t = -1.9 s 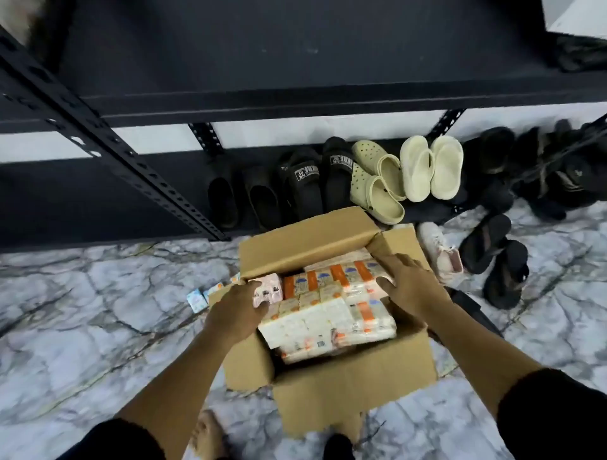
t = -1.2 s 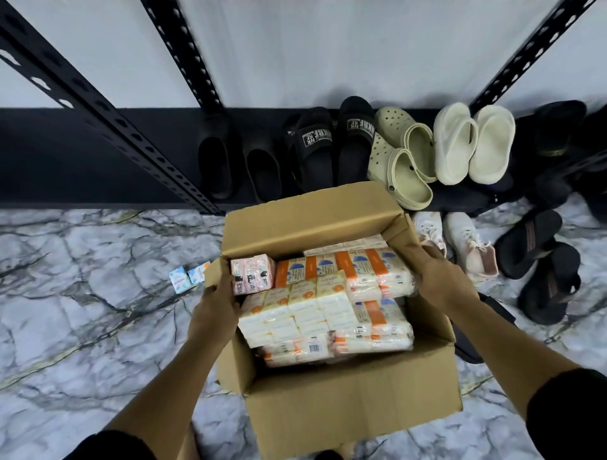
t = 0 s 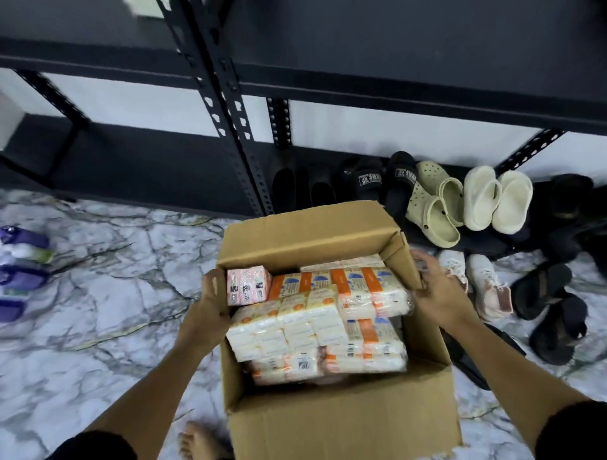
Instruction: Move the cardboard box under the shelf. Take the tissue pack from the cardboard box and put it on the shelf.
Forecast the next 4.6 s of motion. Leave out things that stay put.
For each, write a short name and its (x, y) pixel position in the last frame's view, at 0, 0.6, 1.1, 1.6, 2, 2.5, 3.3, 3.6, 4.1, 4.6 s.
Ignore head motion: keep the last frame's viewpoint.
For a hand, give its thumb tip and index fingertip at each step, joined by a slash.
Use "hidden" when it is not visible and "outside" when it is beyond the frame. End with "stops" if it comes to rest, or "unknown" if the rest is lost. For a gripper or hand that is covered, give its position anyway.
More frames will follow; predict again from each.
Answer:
open cardboard box: (330, 337) (159, 313) (95, 265) (72, 243) (74, 239) (93, 234) stops
yellow and white tissue pack: (286, 324) (286, 324) (286, 324) (286, 324) (286, 324) (286, 324) (286, 324) (286, 324) (129, 245) (112, 235)
long orange-striped tissue pack: (341, 289) (341, 289) (341, 289) (341, 289) (341, 289) (341, 289) (341, 289) (341, 289) (185, 239) (178, 237)
left hand: (241, 308)/(220, 274) (53, 286)/(31, 250) outside outside (12, 201)/(8, 188) (41, 200)/(33, 196) (44, 196)/(47, 181) (49, 195)/(61, 176) (64, 224)/(92, 196) (41, 213)/(67, 190)
right hand: (410, 298)/(408, 252) (256, 278)/(245, 232) (185, 240)/(180, 202) (149, 224)/(155, 190) (134, 223)/(144, 191) (146, 219)/(154, 197) (144, 219)/(155, 196) (115, 201)/(130, 184) (114, 228)/(135, 202) (97, 213)/(128, 196)

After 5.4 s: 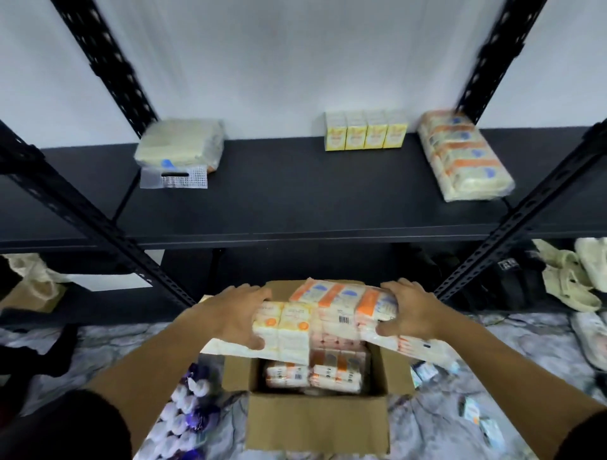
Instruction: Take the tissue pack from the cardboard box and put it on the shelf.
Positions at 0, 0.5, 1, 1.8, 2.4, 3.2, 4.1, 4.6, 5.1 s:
yellow and white tissue pack: (261, 332) (283, 263) (284, 166) (300, 176) (304, 179) (277, 137) (285, 137) stops
long orange-striped tissue pack: (368, 316) (400, 243) (401, 186) (383, 177) (380, 169) (420, 147) (413, 149) (422, 142) (465, 130)
left hand: (266, 343)/(275, 301) (293, 280)/(298, 225) (300, 161)/(274, 126) (298, 157)/(291, 173) (299, 183)/(311, 145) (279, 137)/(278, 111) (290, 138)/(290, 115) (320, 114)/(316, 96) (462, 86)/(436, 91)
right hand: (376, 330)/(378, 286) (440, 261)/(455, 202) (412, 172)/(450, 124) (381, 159)/(412, 124) (375, 158)/(403, 120) (402, 134)/(438, 101) (395, 139)/(430, 102) (409, 123)/(450, 91) (448, 110)/(513, 87)

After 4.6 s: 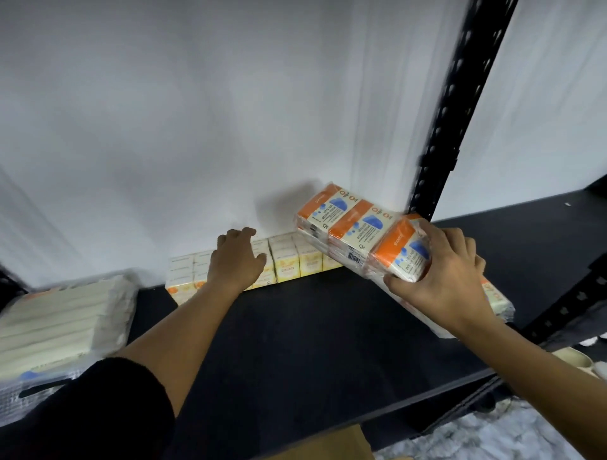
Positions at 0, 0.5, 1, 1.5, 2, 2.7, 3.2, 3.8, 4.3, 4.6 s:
long orange-striped tissue pack: (384, 251) (430, 233) (424, 243) (420, 250) (419, 250) (442, 242) (439, 248) stops
left hand: (262, 253)/(252, 229) (430, 216)/(397, 217) (430, 215)/(421, 216) (439, 234)/(425, 223) (437, 235)/(430, 232) (421, 270)/(395, 245) outside/(328, 438) outside outside outside
right hand: (386, 277)/(420, 224) (428, 252)/(488, 213) (458, 239)/(476, 228) (455, 239)/(471, 228) (453, 243)/(467, 232) (457, 248)/(471, 217) (399, 439)/(406, 374) outside outside outside

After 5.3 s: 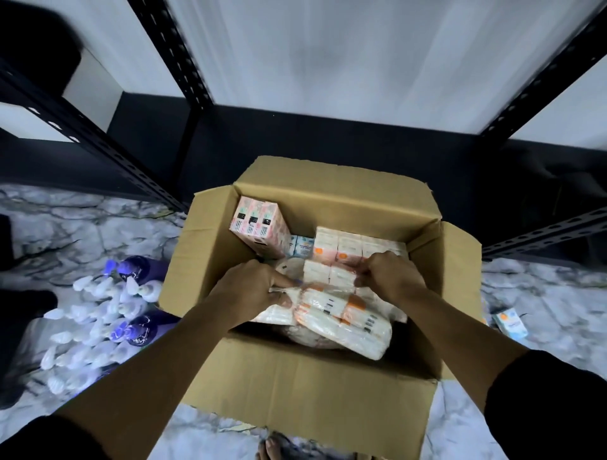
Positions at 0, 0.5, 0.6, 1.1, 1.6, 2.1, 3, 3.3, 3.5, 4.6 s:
long orange-striped tissue pack: (322, 318) (329, 344) (326, 362) hidden hidden hidden hidden hidden hidden hidden
pink and white tissue pack: (353, 287) (409, 230) (438, 209) hidden hidden hidden outside outside hidden hidden
left hand: (289, 302)/(302, 278) (252, 268)/(281, 238) (230, 245)/(272, 209) unknown
right hand: (357, 278)/(352, 271) (422, 218)/(421, 213) (455, 195)/(449, 193) unknown

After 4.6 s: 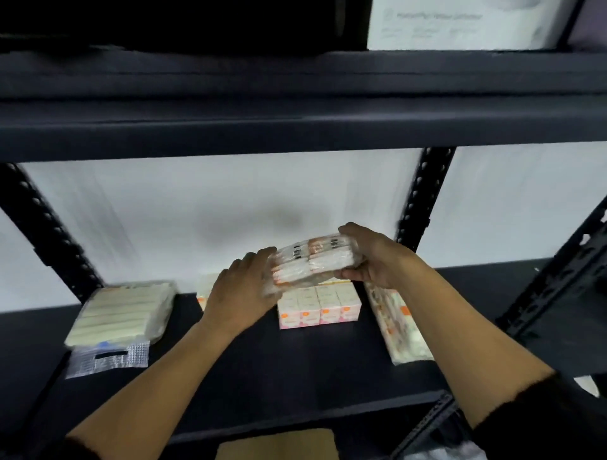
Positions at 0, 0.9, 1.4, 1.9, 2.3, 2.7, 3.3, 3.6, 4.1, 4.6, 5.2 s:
long orange-striped tissue pack: (311, 262) (364, 282) (398, 285) (401, 285) (400, 285) (403, 285) (411, 282) (416, 273) stops
left hand: (288, 295)/(275, 248) (360, 250)/(364, 221) (393, 255)/(372, 251) (406, 275)/(402, 261) (405, 274)/(403, 261) (410, 279)/(406, 279) (372, 272)/(361, 256) (321, 279)/(312, 258) (233, 393)/(226, 358) outside outside
right hand: (337, 232)/(334, 249) (395, 279)/(393, 265) (422, 271)/(419, 274) (435, 276)/(433, 285) (432, 272)/(429, 274) (429, 275)/(424, 273) (404, 267)/(415, 252) (351, 282)/(361, 262) (270, 391)/(289, 357) outside outside

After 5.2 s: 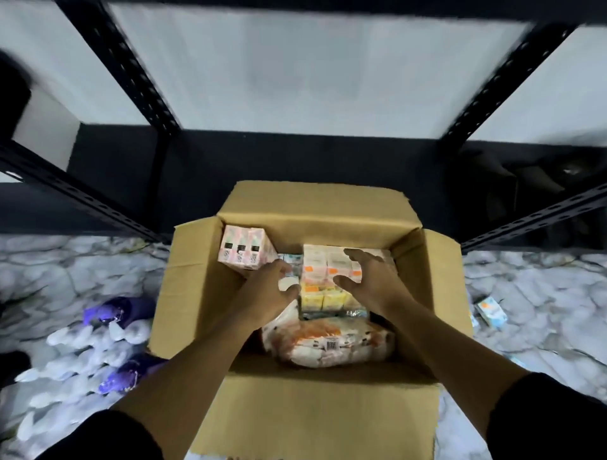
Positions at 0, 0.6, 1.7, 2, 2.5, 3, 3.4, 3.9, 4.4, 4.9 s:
pink and white tissue pack: (343, 266) (345, 270) (396, 220) hidden hidden hidden hidden hidden hidden hidden
white and orange tissue bag with handle: (283, 311) (287, 300) (282, 325) hidden hidden hidden hidden hidden hidden hidden
left hand: (300, 286)/(293, 271) (294, 298)/(288, 275) (245, 256)/(258, 258) (190, 135)/(215, 139) unknown
right hand: (334, 276)/(347, 249) (322, 284)/(337, 247) (349, 252)/(366, 193) (458, 57)/outside unknown

